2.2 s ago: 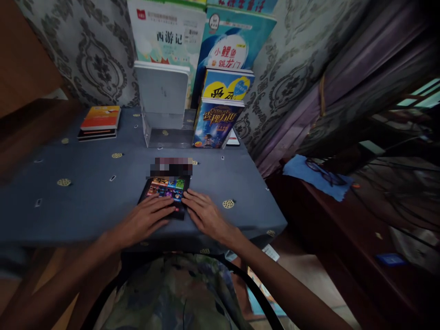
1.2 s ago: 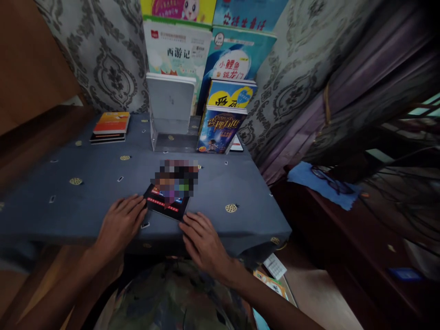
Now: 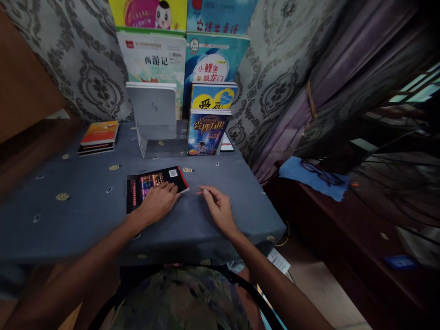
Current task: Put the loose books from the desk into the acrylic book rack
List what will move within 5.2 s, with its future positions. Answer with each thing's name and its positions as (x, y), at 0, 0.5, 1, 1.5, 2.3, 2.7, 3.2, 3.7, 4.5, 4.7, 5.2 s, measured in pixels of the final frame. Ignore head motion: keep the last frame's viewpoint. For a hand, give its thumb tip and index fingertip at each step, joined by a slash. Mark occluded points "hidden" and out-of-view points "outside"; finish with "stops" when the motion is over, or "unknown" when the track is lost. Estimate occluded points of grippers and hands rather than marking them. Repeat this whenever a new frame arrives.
black paperback with colorful thumbnails: (156, 188) (155, 188) (156, 188) (154, 188) (156, 188) (156, 189) (157, 188) (155, 196) (152, 198) (154, 191) (159, 189)
left hand: (179, 194)/(176, 192) (178, 199)/(178, 189) (137, 187)/(145, 181) (130, 215)/(135, 206) (133, 210)/(132, 210) (158, 182)/(160, 173) (180, 182)/(187, 179) (170, 180)/(162, 173) (159, 173)/(152, 171) (153, 167)/(145, 168) (151, 181)/(147, 168)
right hand: (204, 189)/(197, 188) (186, 196)/(179, 193) (186, 198)/(180, 196) (176, 200)/(171, 198) (151, 223)/(142, 213) (180, 206)/(175, 203) (183, 205)/(177, 203) (183, 201)/(179, 201) (179, 193)/(177, 179) (178, 194)/(178, 177) (174, 190)/(176, 181)

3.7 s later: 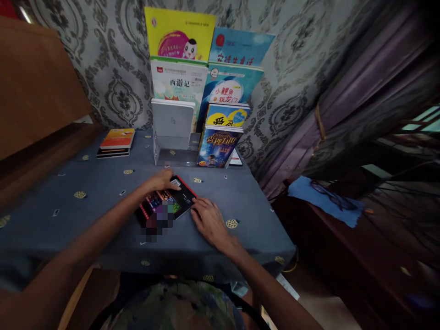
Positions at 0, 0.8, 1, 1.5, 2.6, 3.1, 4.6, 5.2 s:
left hand: (180, 188)/(173, 181) (171, 180)/(164, 178) (166, 174)/(157, 174) (163, 188)/(160, 174) (182, 219)/(185, 199) (183, 218)/(185, 200) (166, 183)/(163, 175) (153, 178)/(152, 169)
right hand: (193, 210)/(188, 210) (188, 202)/(187, 188) (188, 204)/(189, 186) (185, 198)/(186, 190) (187, 198)/(186, 189) (171, 186)/(170, 180) (178, 223)/(177, 207) (180, 211)/(179, 195)

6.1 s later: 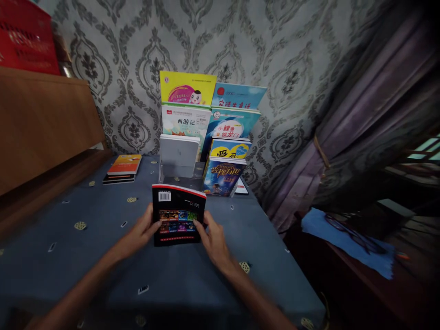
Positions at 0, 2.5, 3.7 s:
black paperback with colorful thumbnails: (178, 217) (181, 151) (186, 117)
right hand: (195, 221)/(194, 223) (196, 159)/(195, 156) (203, 129)/(200, 127)

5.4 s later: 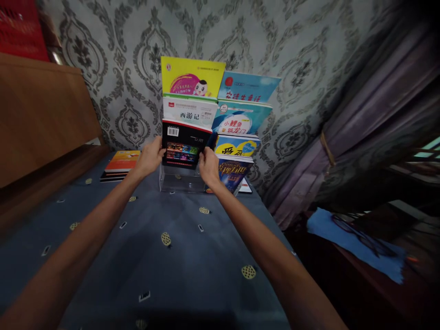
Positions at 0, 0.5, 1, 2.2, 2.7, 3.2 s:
left hand: (163, 150)/(165, 146) (165, 156)/(164, 150) (170, 144)/(179, 128) (163, 147)/(167, 133) (162, 148)/(165, 136) (159, 150)/(164, 141)
right hand: (201, 153)/(198, 152) (201, 159)/(196, 157) (201, 157)/(203, 138) (194, 164)/(197, 150) (191, 166)/(198, 151) unknown

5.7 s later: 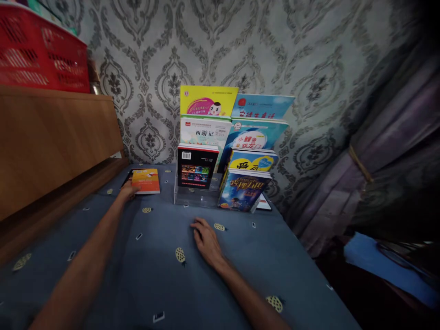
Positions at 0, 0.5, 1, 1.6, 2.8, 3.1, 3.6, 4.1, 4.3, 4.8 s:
orange and yellow paperback: hidden (139, 203) (143, 205) (165, 247) (177, 258) (180, 259) (178, 262) (178, 261) (178, 260) (181, 262)
right hand: (195, 231)/(189, 226) (195, 232)/(188, 228) (195, 232)/(187, 227) (187, 236)/(181, 230) (187, 235)/(187, 220) (188, 234)/(187, 220) (188, 260)/(187, 236) (190, 295)/(189, 259) (189, 300)/(188, 259) (192, 316)/(192, 264)

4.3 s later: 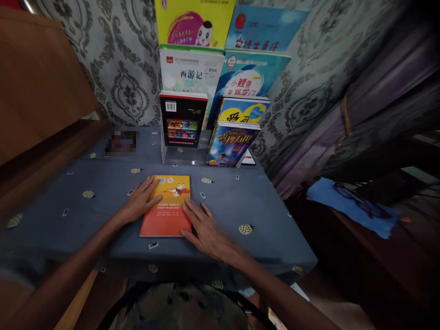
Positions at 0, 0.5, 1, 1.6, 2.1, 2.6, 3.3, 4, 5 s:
orange and yellow paperback: (168, 204) (171, 206) (183, 197) (183, 234) (188, 221) (188, 189) (186, 197) stops
left hand: (159, 196)/(159, 180) (163, 195)/(161, 182) (176, 191)/(174, 178) (160, 266)/(174, 229) (159, 218)/(169, 204) unknown
right hand: (180, 232)/(179, 205) (183, 241)/(182, 208) (197, 227)/(195, 198) (206, 262)/(197, 238) (218, 228)/(207, 214) (205, 173)/(202, 184) (191, 183)/(186, 178) (194, 191)/(195, 178) (193, 219)/(196, 198)

